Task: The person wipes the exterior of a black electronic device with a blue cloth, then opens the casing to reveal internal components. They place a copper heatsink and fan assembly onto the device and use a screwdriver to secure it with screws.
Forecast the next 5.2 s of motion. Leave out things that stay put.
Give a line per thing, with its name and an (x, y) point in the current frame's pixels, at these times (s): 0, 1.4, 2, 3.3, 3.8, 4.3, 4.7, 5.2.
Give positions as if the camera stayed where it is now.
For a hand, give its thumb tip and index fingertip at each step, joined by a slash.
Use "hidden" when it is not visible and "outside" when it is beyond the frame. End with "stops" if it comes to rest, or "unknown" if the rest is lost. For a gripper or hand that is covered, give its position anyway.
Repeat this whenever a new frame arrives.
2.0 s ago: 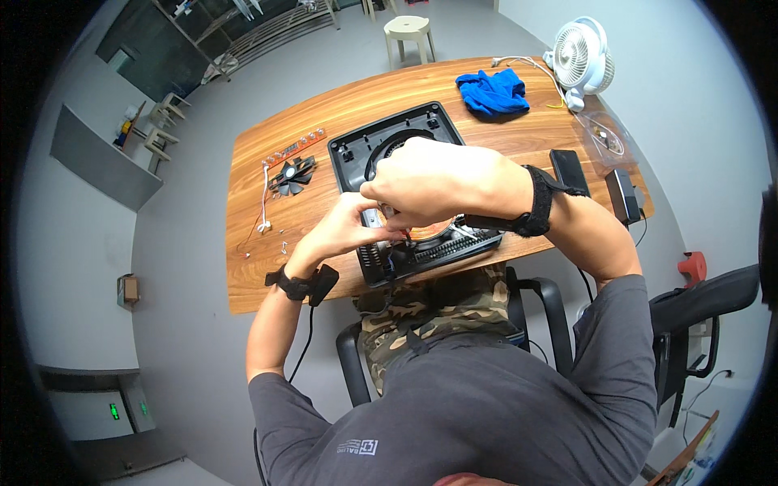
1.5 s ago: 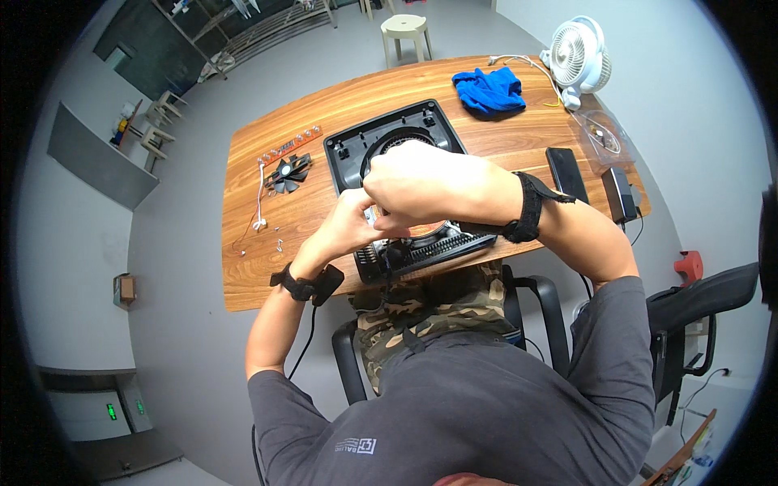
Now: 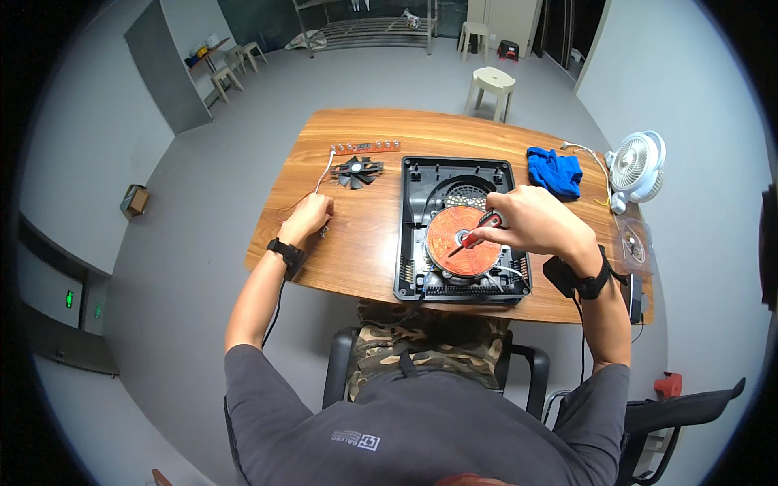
red and black screwdriver: (477, 236) (472, 196) (478, 194) (551, 202) (536, 203) (527, 202) (523, 200) (513, 193)
small metal screw: hidden (425, 208) (429, 207) (505, 212) (507, 212) hidden hidden hidden
left hand: (327, 215)/(329, 212) (422, 210)/(423, 208) (423, 210)/(425, 206) (476, 247)/(484, 208) (477, 262)/(487, 227) stops
right hand: (478, 235)/(502, 218) (484, 198)/(501, 186) (493, 195)/(506, 186) (563, 202)/(571, 195) (542, 204)/(562, 195) (530, 204)/(547, 192) (524, 198)/(543, 189) (504, 182)/(531, 180)

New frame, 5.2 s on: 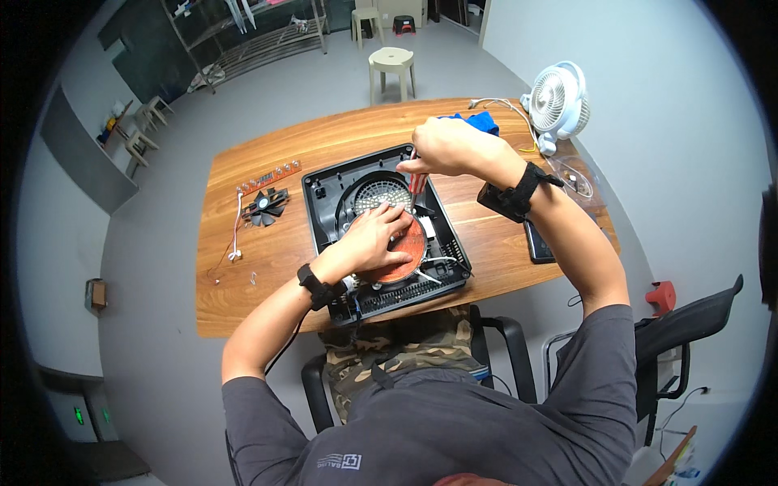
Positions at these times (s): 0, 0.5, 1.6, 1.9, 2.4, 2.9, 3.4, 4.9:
left hand: (407, 259)/(408, 219) (418, 185)/(411, 168) (420, 185)/(415, 151) (421, 188)/(415, 157) (417, 189)/(416, 157) (420, 191)/(419, 161) stops
right hand: (402, 172)/(434, 158) (395, 170)/(431, 162) (410, 167)/(414, 153) (400, 163)/(427, 160) (398, 166)/(420, 160) (405, 171)/(422, 164) (403, 169)/(432, 169) (404, 169)/(431, 166)

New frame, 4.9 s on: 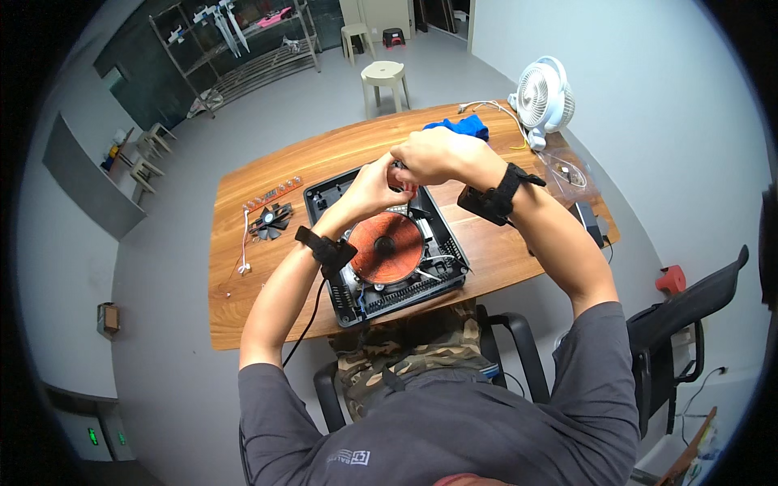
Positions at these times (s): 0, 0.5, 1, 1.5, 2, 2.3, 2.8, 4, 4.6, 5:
red and black screwdriver: (404, 181) (404, 181) (406, 188) (418, 171) (430, 174) (429, 178) (422, 181) (430, 190) (470, 210) (467, 212)
left hand: (413, 196)/(409, 170) (408, 196)/(408, 175) (412, 200)/(412, 185) (387, 215)/(389, 205) (380, 213)/(388, 208) (381, 214)/(389, 208) (381, 213)/(385, 203) (276, 228)/(275, 217) (278, 227)/(275, 210) (278, 226)/(279, 210)
right hand: (395, 174)/(420, 170) (403, 180)/(407, 161) (389, 181)/(420, 173) (403, 156)/(435, 152) (418, 158)/(445, 155) (417, 159)/(446, 158) (412, 162)/(440, 162) (446, 203)/(456, 196) (474, 222)/(492, 218) (472, 229)/(491, 216)

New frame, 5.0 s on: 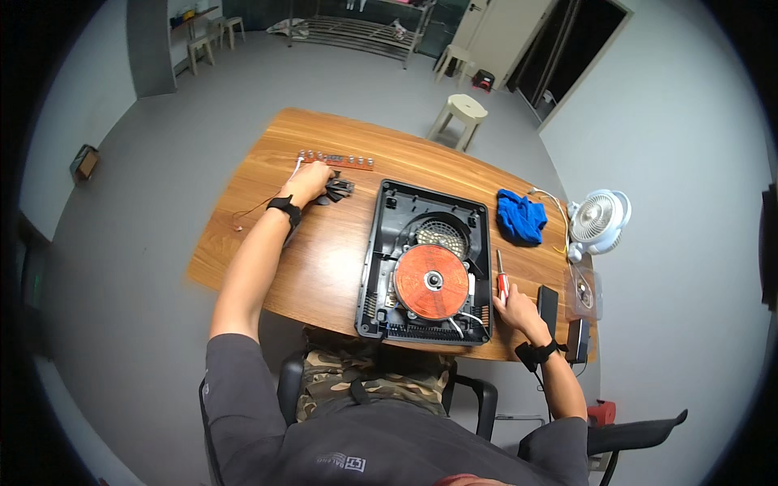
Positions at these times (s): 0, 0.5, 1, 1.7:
small black cooling fan: (333, 188) (333, 151) (327, 123) (414, 135)
blue cloth: (520, 216) (520, 216) (520, 212) (503, 178)
left hand: (321, 191)/(331, 176) (328, 157)/(332, 137) (322, 131)/(325, 108) (404, 142)/(407, 127)
right hand: (494, 297)/(512, 294) (523, 241)/(536, 231) (510, 234)/(517, 208) (524, 164)/(532, 149)

